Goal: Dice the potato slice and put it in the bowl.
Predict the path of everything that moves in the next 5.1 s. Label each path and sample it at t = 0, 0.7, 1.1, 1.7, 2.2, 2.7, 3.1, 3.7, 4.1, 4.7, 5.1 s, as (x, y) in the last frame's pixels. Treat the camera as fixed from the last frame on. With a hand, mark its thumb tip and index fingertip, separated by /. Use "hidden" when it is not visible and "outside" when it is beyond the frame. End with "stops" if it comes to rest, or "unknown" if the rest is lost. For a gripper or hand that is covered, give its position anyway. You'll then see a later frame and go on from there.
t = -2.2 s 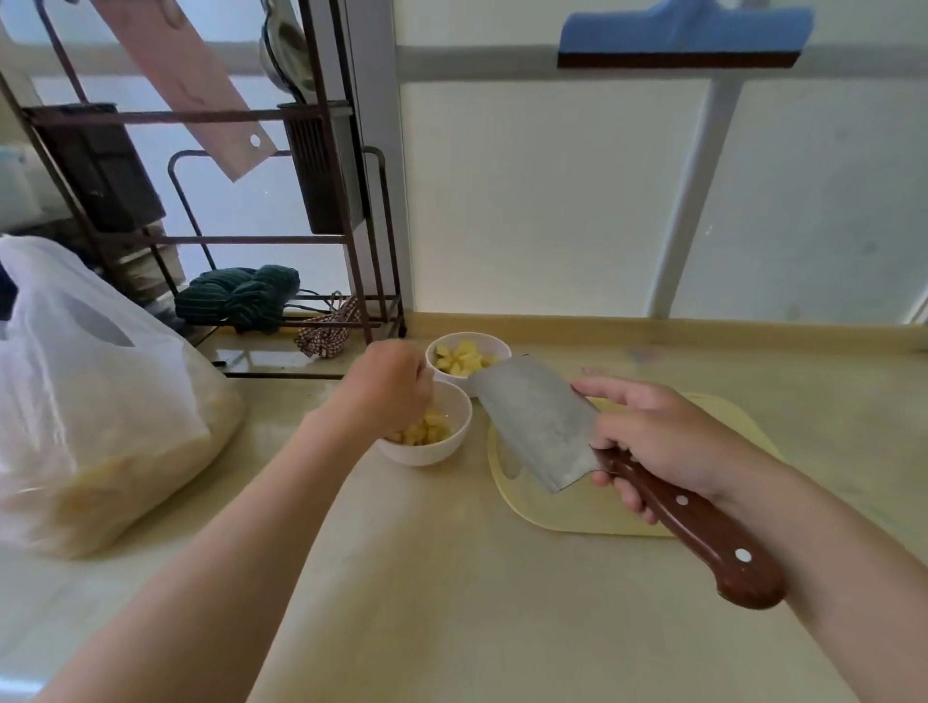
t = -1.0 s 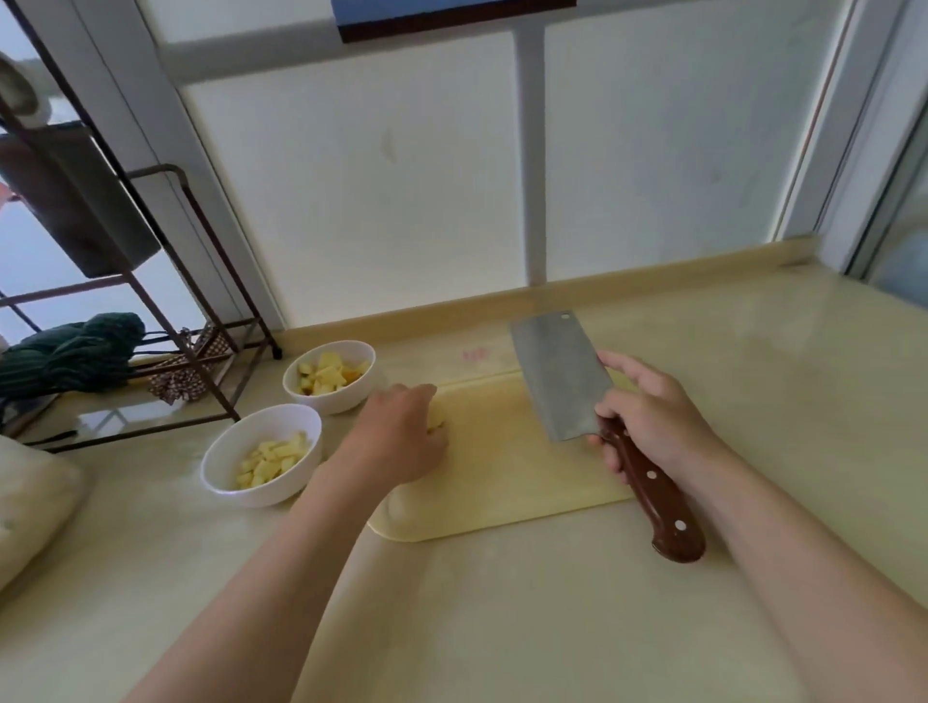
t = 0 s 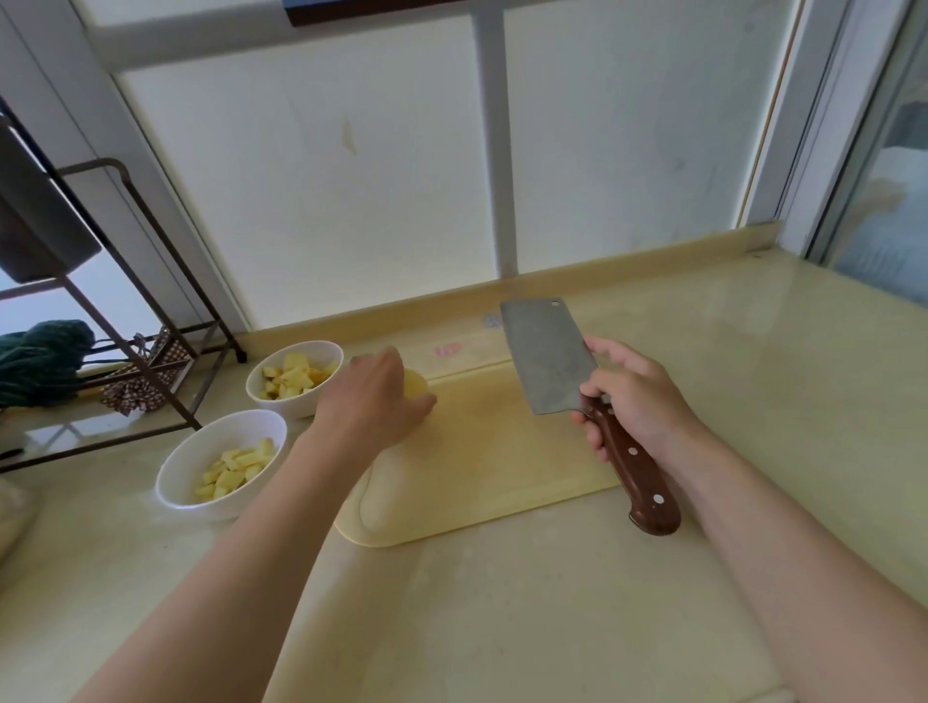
steel cleaver with brown handle: (558, 377) (591, 348) (591, 349) (611, 376) (569, 399) (582, 427) (565, 426) (561, 412) (572, 440) (530, 387) (549, 413)
potato slice: (413, 384) (515, 426) (526, 430) (537, 425) (538, 429) (540, 434) (539, 436) (532, 433) (529, 438) stops
left hand: (431, 387)/(394, 377) (508, 437)/(514, 393) (539, 427)/(514, 384) (533, 444)/(535, 430) (535, 440)/(537, 439) (534, 439)/(543, 442) (532, 438)/(535, 446) (521, 437)/(527, 447) (521, 435)/(525, 446) (514, 440)/(513, 451) (515, 437)/(515, 448)
right hand: (588, 389)/(572, 336) (612, 372)/(599, 341) (612, 374)/(594, 331) (638, 373)/(594, 306) (591, 411)/(545, 328) (619, 443)/(551, 343) (592, 439)/(535, 342) (593, 441)/(535, 332) (614, 463)/(539, 356) (558, 406)/(512, 316) (582, 435)/(528, 329)

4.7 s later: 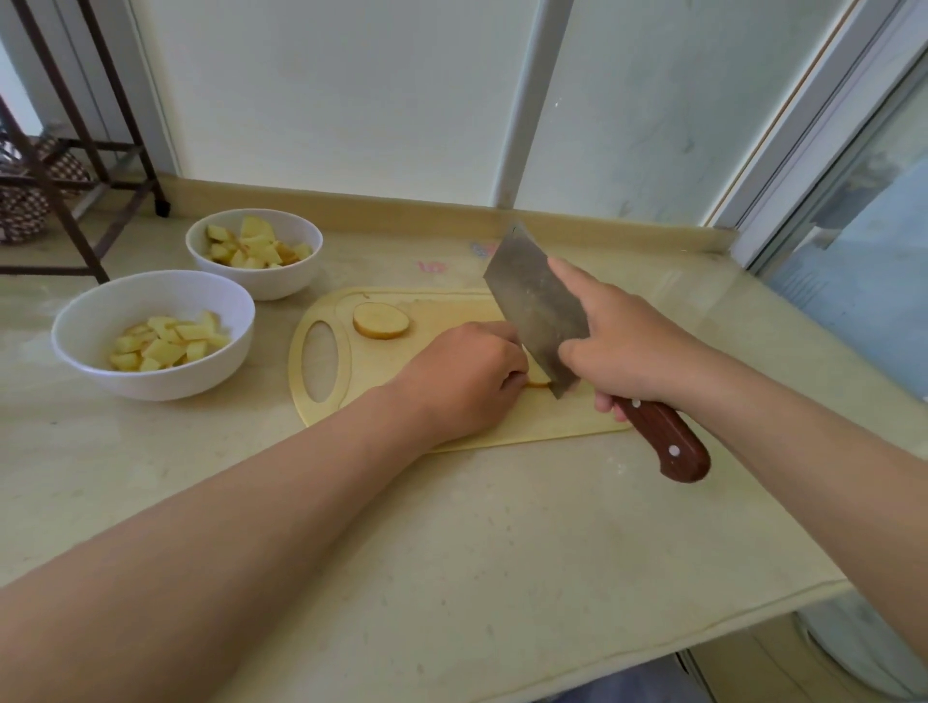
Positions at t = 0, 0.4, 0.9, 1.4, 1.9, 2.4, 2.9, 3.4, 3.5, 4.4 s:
steel cleaver with brown handle: (548, 322) (575, 350) (573, 379) (585, 305) (600, 321) (602, 319) (608, 316) (599, 322) (603, 334) (569, 348)
potato slice: (535, 374) (532, 372) (528, 377) (520, 354) (520, 353) (522, 361) (524, 363) (512, 363) (513, 361) (519, 366)
left hand: (517, 372)/(509, 384) (517, 370)/(511, 381) (512, 365)/(507, 382) (504, 363)/(491, 381) (513, 371)/(532, 299) (535, 383)/(552, 324) (544, 372)/(519, 345) (484, 372)/(479, 340) (488, 370)/(482, 342) (502, 377)/(494, 358)
right hand: (576, 345)/(546, 242) (605, 377)/(576, 257) (597, 395)/(542, 284) (609, 331)/(590, 234) (619, 349)/(612, 282) (620, 348)/(612, 282) (623, 343)/(621, 280) (617, 352)/(611, 282) (625, 365)/(615, 286) (606, 371)/(564, 267)

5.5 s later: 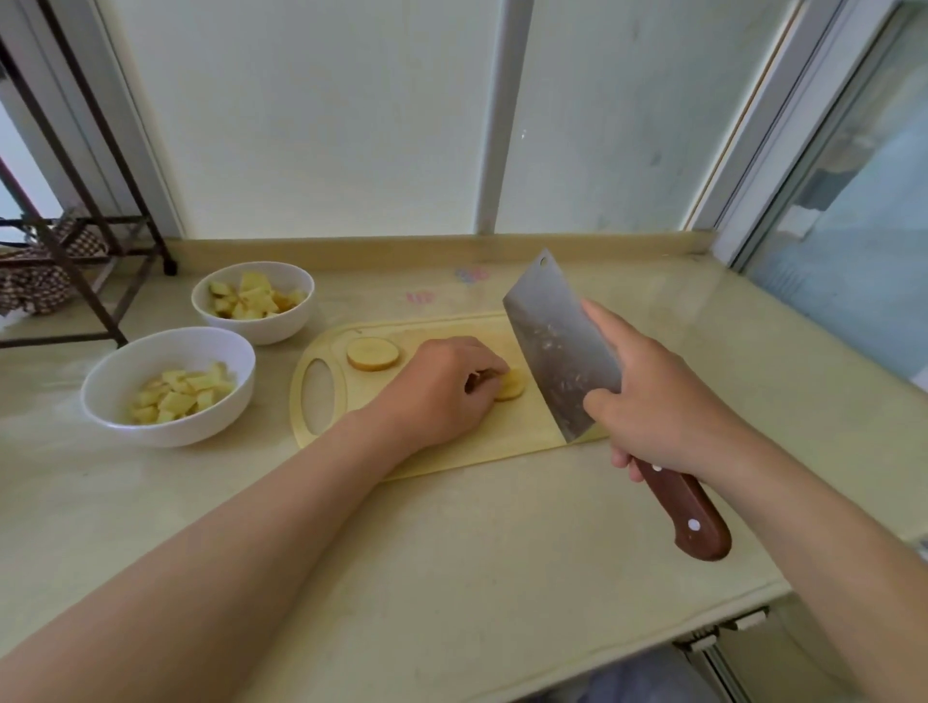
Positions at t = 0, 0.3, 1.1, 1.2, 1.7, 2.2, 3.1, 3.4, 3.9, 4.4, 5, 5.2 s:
steel cleaver with brown handle: (574, 362) (578, 362) (573, 376) (572, 374) (560, 368) (548, 371) (530, 348) (531, 365) (518, 382) (512, 346) (581, 377) (570, 380)
potato slice: (509, 384) (505, 382) (501, 382) (501, 382) (505, 384) (505, 384) (499, 381) (495, 382) (489, 387) (489, 380) stops
left hand: (497, 377)/(508, 367) (491, 364)/(495, 374) (497, 392)/(494, 377) (496, 393)/(497, 368) (491, 392)/(488, 392) (492, 392)/(488, 394) (483, 390)/(480, 392) (483, 389)/(465, 390) (475, 384)/(470, 389) (475, 385)/(468, 387) (480, 383)/(477, 347) (483, 383)/(474, 358)
right hand: (604, 393)/(577, 286) (607, 388)/(583, 281) (607, 403)/(575, 300) (606, 399)/(570, 295) (589, 382)/(549, 294) (583, 386)/(529, 293) (553, 382)/(536, 274) (562, 400)/(525, 289) (548, 402)/(492, 307) (545, 373)/(507, 272) (610, 391)/(603, 335) (596, 385)/(590, 345)

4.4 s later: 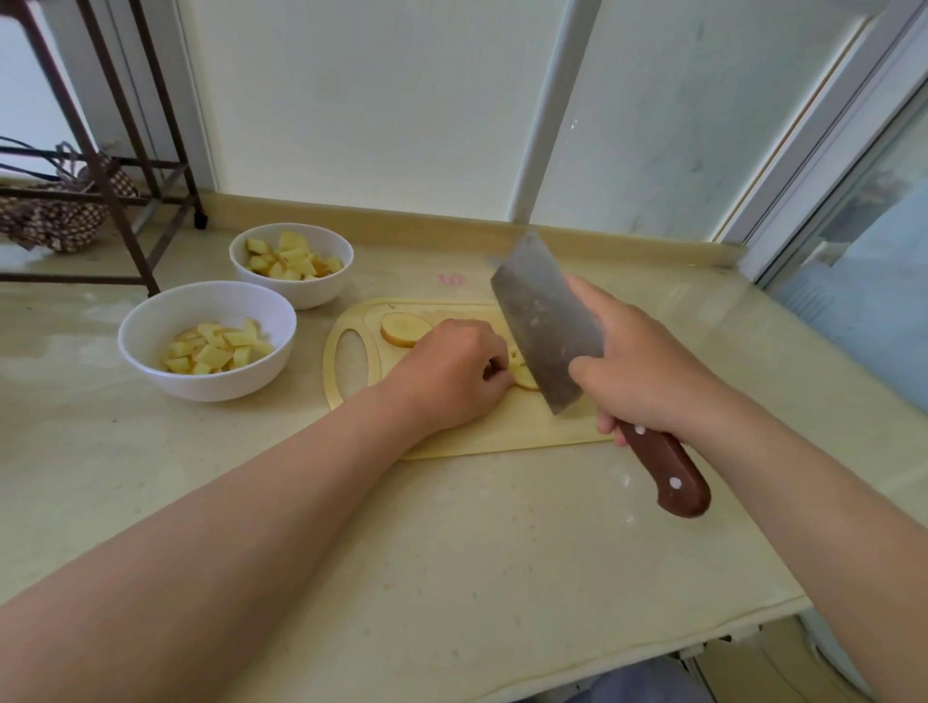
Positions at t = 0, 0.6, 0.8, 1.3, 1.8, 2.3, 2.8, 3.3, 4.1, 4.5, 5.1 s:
steel cleaver with brown handle: (557, 336) (616, 376) (604, 377) (569, 406) (569, 408) (577, 391) (515, 366) (326, 340) (360, 323) (452, 317) (558, 352)
potato slice: (522, 370) (526, 366) (527, 366) (528, 369) (529, 369) (540, 354) (467, 323) (263, 293) (231, 343) (231, 343) hidden
left hand: (511, 373)/(503, 374) (516, 371)/(515, 335) (520, 371)/(510, 346) (513, 360)/(501, 352) (506, 365)/(515, 334) (451, 305)/(482, 276) (411, 259)/(446, 225) (305, 298)/(314, 257) (175, 288)/(209, 279) (211, 275)/(246, 268) (418, 336)/(422, 285)
right hand: (590, 366)/(559, 261) (646, 392)/(642, 336) (631, 385)/(627, 344) (584, 403)/(578, 361) (589, 401)/(580, 364) (601, 393)/(593, 359) (557, 370)/(533, 323) (376, 335)/(341, 283) (413, 322)/(381, 277) (508, 327)/(477, 282) (596, 369)/(576, 326)

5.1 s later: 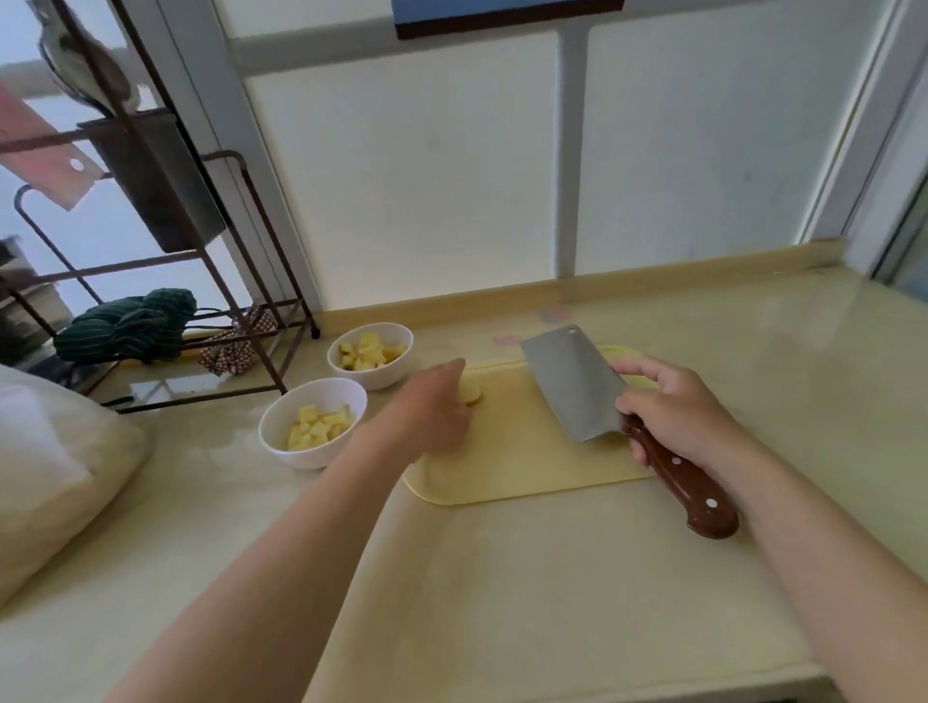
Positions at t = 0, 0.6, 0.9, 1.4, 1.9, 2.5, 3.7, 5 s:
steel cleaver with brown handle: (587, 396) (624, 401) (626, 393) (613, 390) (595, 378) (623, 408) (607, 412) (595, 397)
potato slice: (467, 393) (538, 416) (549, 415) (579, 412) (582, 415) (583, 416) (578, 418) (573, 419)
left hand: (462, 399)/(465, 355) (521, 405)/(520, 379) (547, 428)/(545, 413) (573, 425)/(573, 417) (567, 422)/(575, 421) (566, 422)/(575, 419) (553, 420)/(553, 432) (552, 417)/(552, 429)
right hand: (626, 407)/(601, 369) (670, 401)/(636, 358) (656, 402)/(623, 362) (650, 391)/(585, 336) (631, 380)/(566, 316) (666, 405)/(589, 338) (648, 416)/(576, 348) (628, 408)/(576, 329)

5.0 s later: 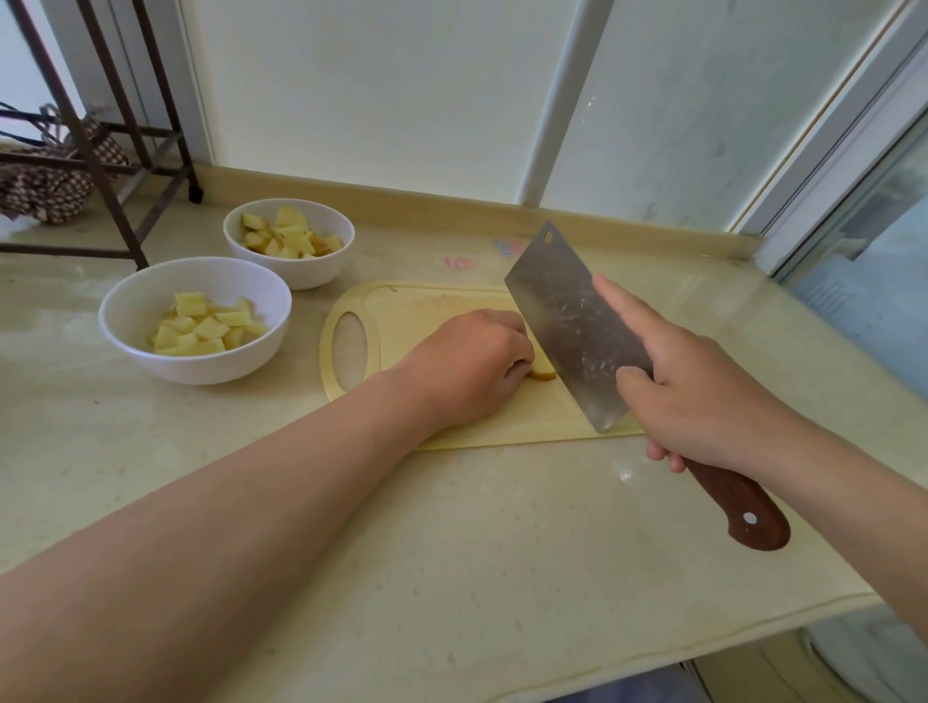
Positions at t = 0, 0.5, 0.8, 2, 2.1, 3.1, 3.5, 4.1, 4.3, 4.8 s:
steel cleaver with brown handle: (592, 345) (538, 313) (557, 332) (528, 313) (535, 317) (573, 299) (572, 306) (575, 308) (564, 305) (600, 302)
potato slice: (541, 365) (538, 366) (535, 364) (528, 366) (529, 365) (535, 341) (522, 316) (521, 303) (522, 303) (500, 309)
left hand: (523, 360)/(516, 372) (512, 363)/(507, 376) (510, 355)/(504, 370) (511, 355)/(510, 366) (509, 356)/(506, 369) (480, 267)/(502, 277) (501, 285)/(526, 293) (499, 269)/(525, 269) (502, 267)/(531, 268) (505, 294)/(520, 274)
right hand: (626, 362)/(589, 261) (575, 329)/(535, 235) (590, 336)/(552, 247) (563, 332)/(525, 236) (574, 332)/(537, 237) (597, 326)/(565, 266) (600, 327)/(584, 272) (602, 327)/(560, 272) (589, 328)/(564, 274) (626, 320)/(617, 262)

